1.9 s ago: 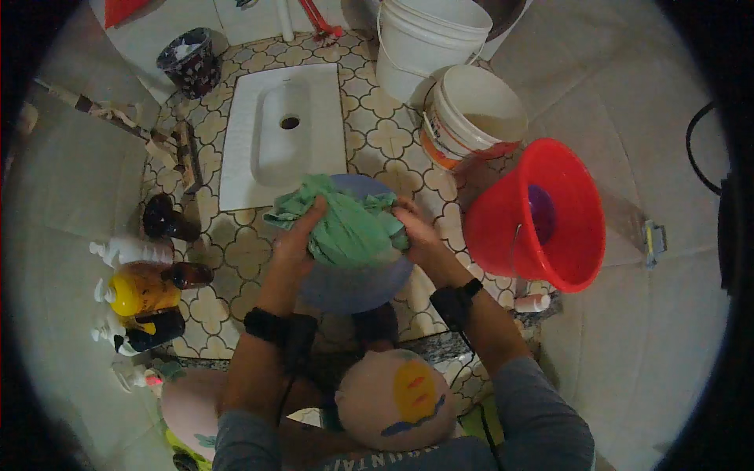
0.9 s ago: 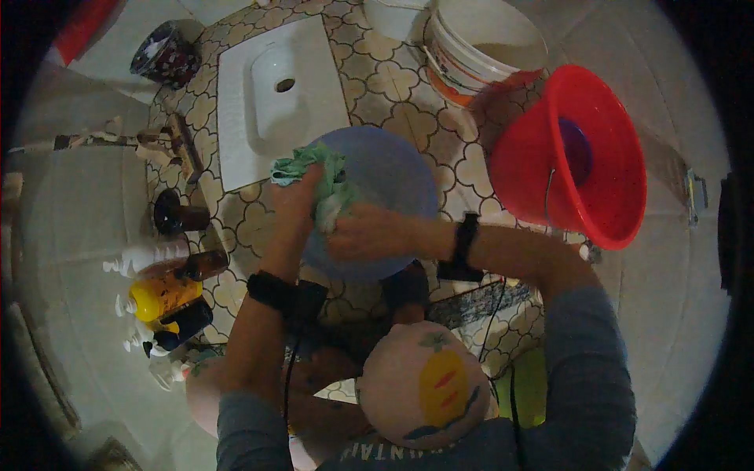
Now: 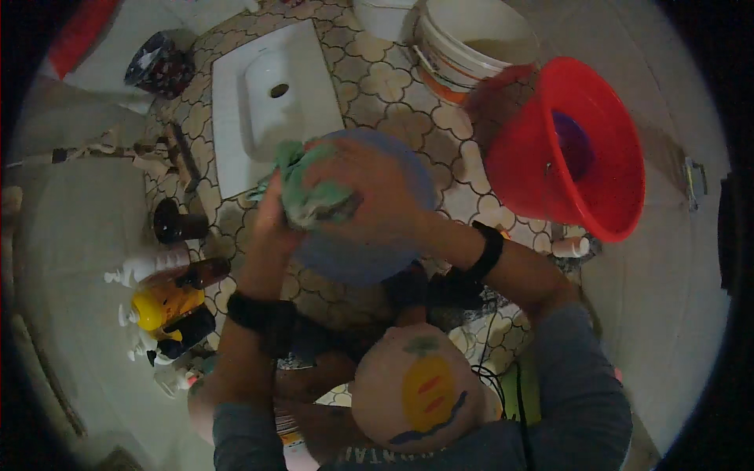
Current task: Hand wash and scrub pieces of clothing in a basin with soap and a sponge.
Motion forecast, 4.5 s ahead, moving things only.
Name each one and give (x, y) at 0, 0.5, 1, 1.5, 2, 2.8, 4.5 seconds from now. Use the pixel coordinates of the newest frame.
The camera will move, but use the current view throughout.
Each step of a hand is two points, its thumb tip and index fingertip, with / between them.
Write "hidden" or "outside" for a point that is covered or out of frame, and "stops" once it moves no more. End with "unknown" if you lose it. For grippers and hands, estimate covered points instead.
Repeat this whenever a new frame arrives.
green garment: (309, 188) (324, 183) (347, 194) (479, 145) (599, 163) (543, 152) (543, 152)
blue plastic water scoop: (570, 144) (570, 144) (570, 144) (570, 144) (570, 144) (554, 144) (608, 271)
left hand: (279, 166)/(304, 161) (318, 157)/(322, 153) (353, 190)/(338, 179) (387, 115)/(421, 113) (383, 116)/(401, 112) (339, 172)/(345, 172) (353, 181)/(354, 177)
right hand: (323, 209)/(316, 181) (318, 286)/(309, 278) (338, 274)/(330, 271) (548, 183)/(544, 159) (638, 176)/(628, 170) (570, 155)/(572, 147) (607, 284)/(608, 285)

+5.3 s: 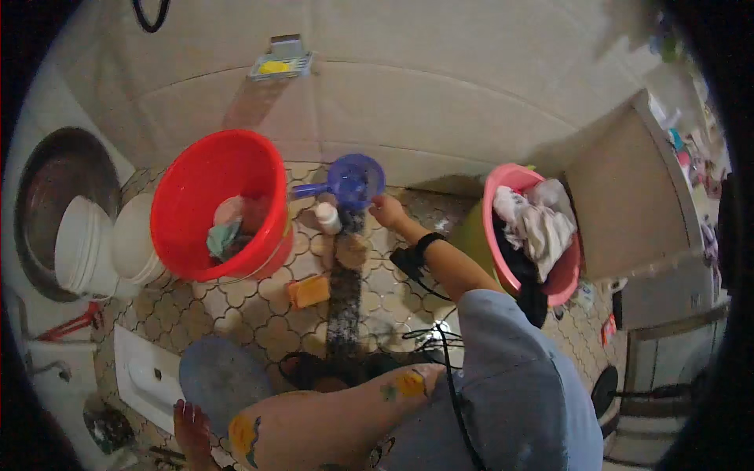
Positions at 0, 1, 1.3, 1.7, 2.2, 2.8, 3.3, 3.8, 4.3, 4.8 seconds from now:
white printed shirt with black stripes: (545, 232) (560, 227) (611, 207) (659, 118) hidden (112, 448) (132, 425) (154, 435) (150, 443) (149, 416)
left hand: (175, 412)/(179, 405) (180, 415)/(180, 406) (175, 412)/(171, 402) (164, 425)/(164, 413) (151, 460)/(139, 435) outside/(120, 455) outside outside outside/(114, 455) outside/(113, 459)
right hand: (367, 213)/(371, 203) (562, 213)/(563, 214) (651, 155)/(641, 145) unknown

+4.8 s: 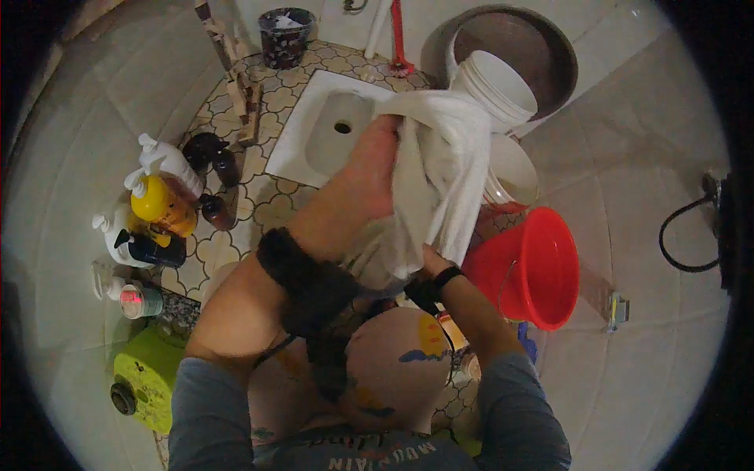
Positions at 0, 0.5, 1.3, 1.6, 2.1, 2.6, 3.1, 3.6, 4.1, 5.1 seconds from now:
white printed shirt with black stripes: (434, 183) (466, 183) (411, 212) (405, 208) (440, 216) (412, 212) (427, 209) (417, 199) (425, 195) (396, 218)
left hand: (408, 113)/(446, 116) (452, 133)/(491, 145) (324, 128)/(344, 131) (313, 131)/(330, 131) (424, 183)/(422, 170) (417, 162)/(429, 161) (420, 142)/(449, 154) (404, 129)/(433, 142) (375, 156)/(349, 147) (409, 153)/(417, 156)
right hand: (393, 244)/(391, 241) (391, 228)/(392, 219) (473, 244)/(461, 229) (472, 216)/(450, 220) (478, 159)/(468, 152) (432, 217)/(427, 206) (407, 244)/(404, 235) (408, 249)/(402, 234) (476, 194)/(478, 170) (426, 222)/(426, 197)

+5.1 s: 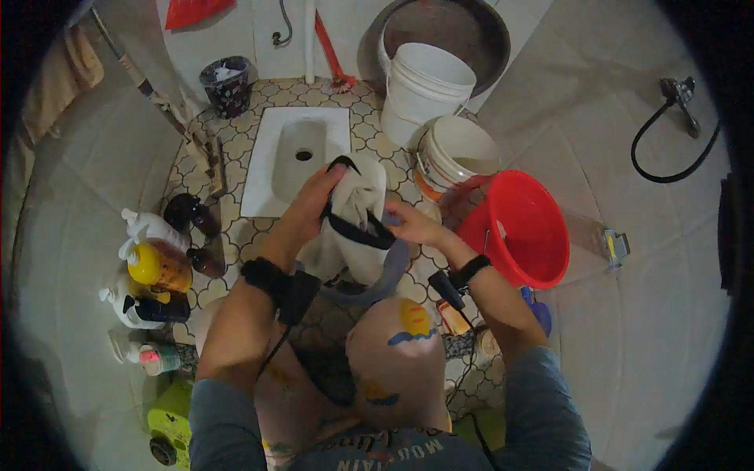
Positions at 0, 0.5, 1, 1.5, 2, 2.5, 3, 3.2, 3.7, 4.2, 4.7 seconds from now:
white printed shirt with black stripes: (353, 226) (370, 208) (385, 192) (360, 232) (346, 229) (374, 227) (371, 227) (357, 242) (403, 203) (341, 237) (362, 225)
left hand: (340, 166)/(352, 166) (319, 201)/(315, 199) (352, 192)/(366, 198) (335, 169)/(352, 172) (341, 171)/(363, 173) (342, 210)/(345, 218) (333, 156)/(364, 160) (341, 162)/(376, 170) (344, 210)/(339, 200) (341, 159)/(343, 166) (348, 184)/(361, 199)
right hand: (387, 222)/(382, 199) (417, 141)/(392, 142) (413, 142)/(414, 105) (406, 196)/(408, 195) (349, 232)/(342, 226) (441, 170)/(428, 160) (438, 166)/(444, 142) (376, 196)/(377, 180) (471, 104)/(462, 103) (350, 242)/(349, 229) (407, 176)/(413, 172)

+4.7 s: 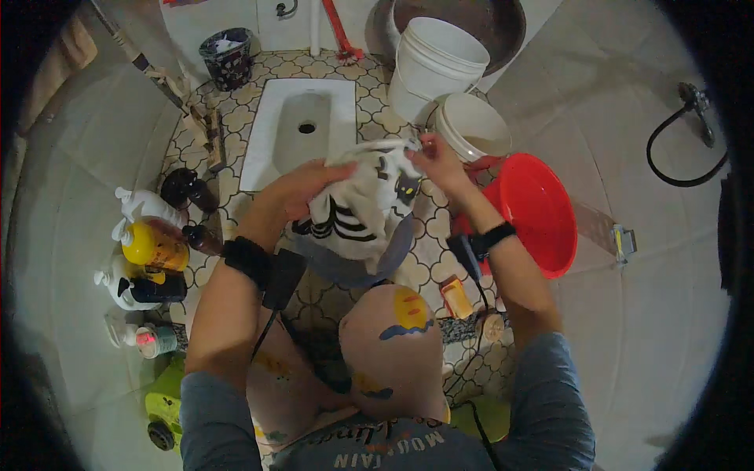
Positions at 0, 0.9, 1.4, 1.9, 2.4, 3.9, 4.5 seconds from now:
white printed shirt with black stripes: (365, 203) (378, 208) (355, 194) (385, 195) (361, 198) (399, 169) (351, 215)
left hand: (353, 158)/(365, 174) (366, 153)/(395, 174) (311, 133)/(344, 143) (311, 127)/(338, 148) (309, 130)/(327, 142) (341, 102)/(350, 107) (347, 258)/(344, 215)
right hand: (414, 151)/(421, 148) (367, 202)/(358, 201) (410, 177)/(396, 182) (490, 142)/(499, 127) (403, 154)/(391, 126) (478, 94)/(455, 103) (359, 245)/(355, 209)

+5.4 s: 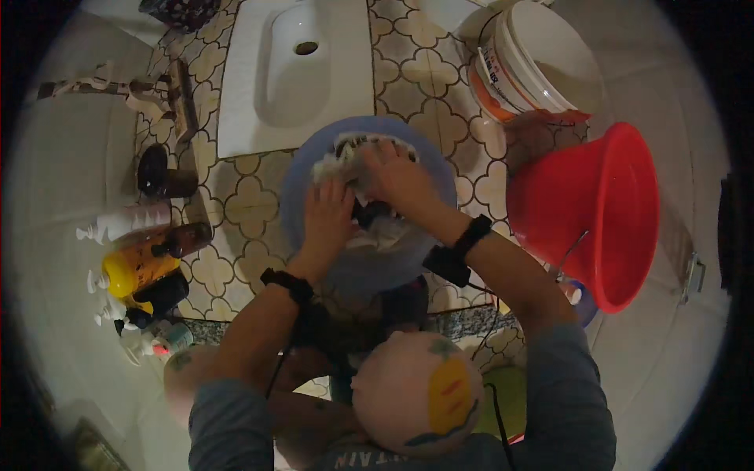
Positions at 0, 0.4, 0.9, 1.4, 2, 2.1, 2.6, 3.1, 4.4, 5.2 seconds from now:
white printed shirt with black stripes: (369, 198) (369, 209) (376, 197) (369, 215) (362, 201) (382, 205) (367, 228) (363, 267) (398, 271) (339, 159)
left hand: (359, 228)/(357, 182) (354, 242)/(355, 181) (356, 223)/(355, 169) (359, 229)/(347, 181) (280, 182)/(272, 161) (262, 174)/(261, 152) (314, 208)/(311, 193) (126, 274)/(198, 153) (328, 235)/(336, 167) (328, 186)/(316, 164)
right hand: (384, 201)/(374, 168) (379, 222)/(364, 179) (393, 197)/(389, 181) (379, 201)/(377, 168) (452, 131)/(445, 146) (513, 115)/(478, 121) (408, 196)/(410, 171) (627, 112)/(560, 88) (581, 101)/(528, 89) (368, 133)/(362, 127)

